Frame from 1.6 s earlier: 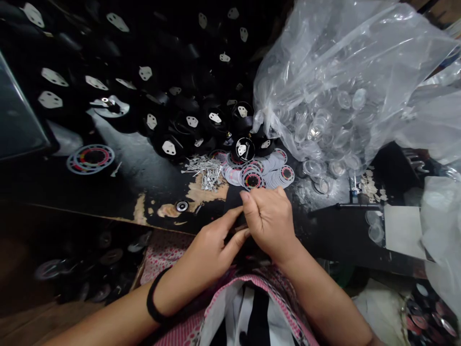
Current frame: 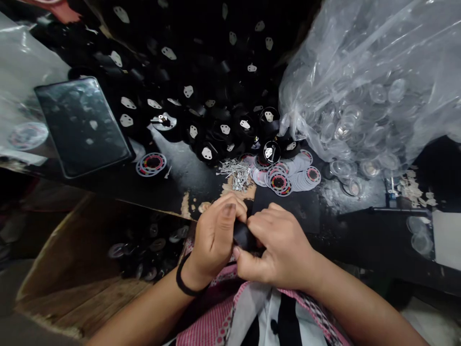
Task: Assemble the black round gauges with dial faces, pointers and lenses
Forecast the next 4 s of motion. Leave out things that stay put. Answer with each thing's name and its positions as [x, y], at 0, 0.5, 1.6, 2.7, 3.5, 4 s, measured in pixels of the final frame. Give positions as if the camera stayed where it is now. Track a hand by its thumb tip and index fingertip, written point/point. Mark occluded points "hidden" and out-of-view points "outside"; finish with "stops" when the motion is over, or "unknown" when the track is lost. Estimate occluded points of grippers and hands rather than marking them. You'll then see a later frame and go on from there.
black round gauge housing: [207, 153] [207, 153] [236, 196] [257, 200] [217, 198] [219, 188]
grey and red dial face: hidden hidden [285, 177] [259, 201] [216, 196] [219, 187]
left hand: [233, 202]/[245, 225] [186, 196]/[182, 177] [224, 180]/[242, 180] [259, 200]/[260, 186] [216, 194]/[221, 187] [219, 186]/[225, 178]
right hand: [231, 246]/[250, 249] [219, 234]/[230, 236] [289, 170]/[285, 173] [263, 192]/[271, 191] [244, 183]/[246, 186] [244, 193]/[249, 196]

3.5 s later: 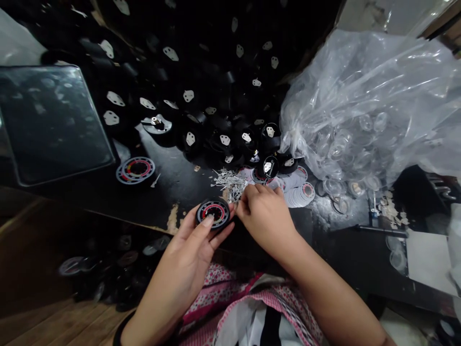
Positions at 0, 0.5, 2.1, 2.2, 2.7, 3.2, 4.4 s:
black round gauge housing: [213, 214] [217, 204] [252, 217] [268, 222] [273, 224] [267, 220] [267, 217]
grey and red dial face: [213, 213] [217, 204] [254, 217] [269, 222] [274, 224] hidden [269, 218]
small white pointer needle: hidden [242, 205] [254, 218] [269, 221] [272, 223] hidden hidden
left hand: [213, 211]/[218, 202] [218, 203]/[225, 194] [247, 212]/[254, 208] [259, 215]/[272, 219] [275, 224]/[277, 220] [277, 223]/[277, 219] [268, 218]/[266, 210]
right hand: [241, 197]/[242, 200] [242, 209]/[246, 212] [427, 228]/[422, 222] [400, 223]/[399, 217] [292, 222]/[285, 237] [261, 231]/[263, 245] [277, 217]/[273, 223]

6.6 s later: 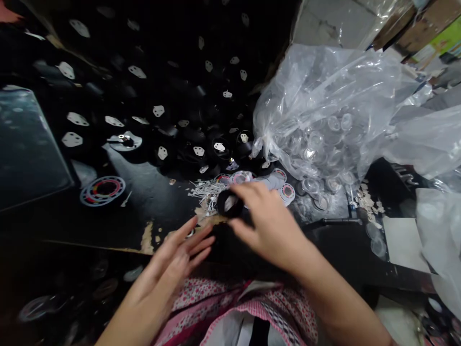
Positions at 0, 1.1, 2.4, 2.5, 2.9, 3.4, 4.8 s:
black round gauge housing: [230, 203] [231, 218] [187, 227] [189, 223] [191, 223] [190, 228] [228, 219]
grey and red dial face: hidden [234, 219] [186, 226] [187, 222] [190, 223] [189, 228] [229, 222]
left hand: [191, 242]/[198, 222] [225, 217]/[232, 205] [185, 222]/[191, 214] [188, 217]/[194, 208] [186, 220]/[193, 211] [185, 225]/[192, 217] [232, 223]/[230, 207]
right hand: [234, 215]/[228, 187] [238, 210]/[246, 212] [223, 202]/[226, 204] [222, 204]/[225, 207] [230, 206]/[231, 209] [219, 204]/[220, 204] [237, 223]/[237, 232]

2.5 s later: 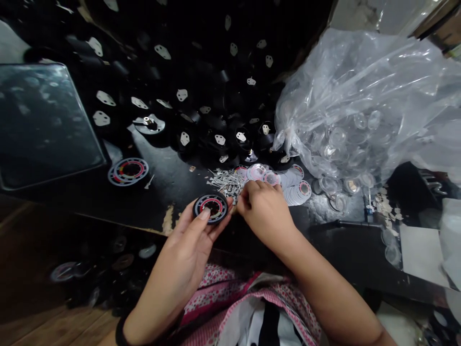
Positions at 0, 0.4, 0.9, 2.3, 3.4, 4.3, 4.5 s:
black round gauge housing: [211, 209] [213, 209] [211, 213] [250, 209] [235, 213] [277, 228] [273, 224]
grey and red dial face: [211, 208] [213, 209] [211, 213] [251, 212] [235, 213] [277, 228] [273, 223]
thin black rod tool: [360, 224] [360, 224] [360, 224] [360, 224] [341, 222] [289, 228] [308, 228]
small white pointer needle: hidden hidden hidden [250, 215] [235, 215] [275, 227] [274, 225]
left hand: [211, 203]/[218, 195] [209, 206]/[216, 197] [208, 210]/[213, 203] [254, 214]/[252, 197] [243, 212]/[241, 203] [273, 221]/[280, 221] [277, 223]/[280, 221]
right hand: [241, 194]/[243, 197] [248, 196]/[249, 200] [238, 194]/[238, 194] [259, 214]/[259, 223] [354, 216]/[348, 228] [309, 232]/[305, 255] [278, 235]/[280, 251]

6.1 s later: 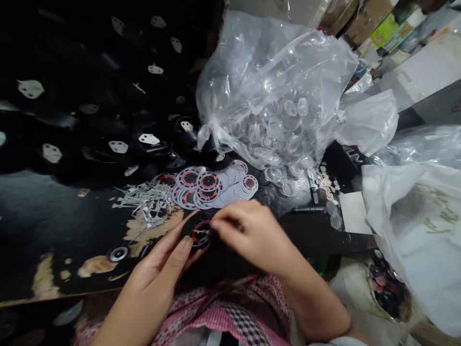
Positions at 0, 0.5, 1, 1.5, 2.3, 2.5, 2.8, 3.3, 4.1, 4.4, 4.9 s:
black round gauge housing: [198, 232] [202, 226] [199, 248] [197, 250] hidden hidden hidden hidden hidden hidden hidden
black round gauge housing: [118, 146] [118, 146] [118, 146] [118, 146] [118, 146] [118, 146] [95, 140] [160, 250] [134, 238] [134, 238] [183, 232]
grey and red dial face: hidden hidden hidden hidden hidden hidden hidden hidden [183, 225] [189, 220] [186, 237]
clear plastic lens: hidden [242, 194] [199, 253] [199, 255] hidden hidden hidden hidden hidden hidden hidden
left hand: [195, 231]/[194, 214] [194, 225]/[201, 216] [213, 248]/[209, 218] [207, 251]/[210, 219] outside [83, 208]/[79, 171] [110, 153]/[73, 113] [153, 238]/[167, 226] [87, 235]/[137, 218] [94, 235]/[135, 211] [172, 238]/[182, 214]
right hand: [221, 214]/[220, 219] [247, 191]/[239, 179] [201, 211]/[205, 235] [201, 208]/[208, 234] [184, 215]/[184, 227] [152, 231]/[157, 245] [173, 234]/[180, 248] [181, 209]/[186, 202] [188, 221]/[169, 202] [196, 217]/[199, 214] [188, 227]/[186, 227]

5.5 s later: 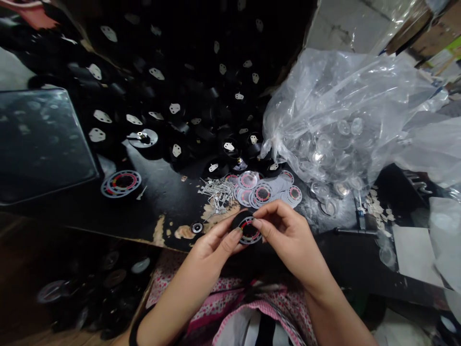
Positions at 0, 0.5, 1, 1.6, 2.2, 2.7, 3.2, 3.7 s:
black round gauge housing: [247, 228] [245, 225] [247, 229] [237, 236] [194, 227] [209, 214] [223, 219] [240, 217]
grey and red dial face: [249, 231] [248, 229] [250, 233] [223, 229] [195, 226] [209, 213] [222, 220] [241, 220]
small white pointer needle: hidden hidden hidden hidden hidden [237, 221] [247, 218] [241, 221]
left hand: [240, 225]/[245, 212] [241, 226]/[244, 211] [246, 227]/[250, 213] [235, 245]/[241, 224] [195, 224]/[199, 216] [211, 213]/[219, 207] [221, 219]/[223, 205] [243, 220]/[242, 205]
right hand: [255, 219]/[255, 219] [252, 220]/[254, 220] [254, 222]/[255, 223] [246, 234]/[244, 226] [229, 202]/[229, 204] [239, 217]/[242, 220] [252, 219]/[254, 227] [250, 221]/[248, 228]

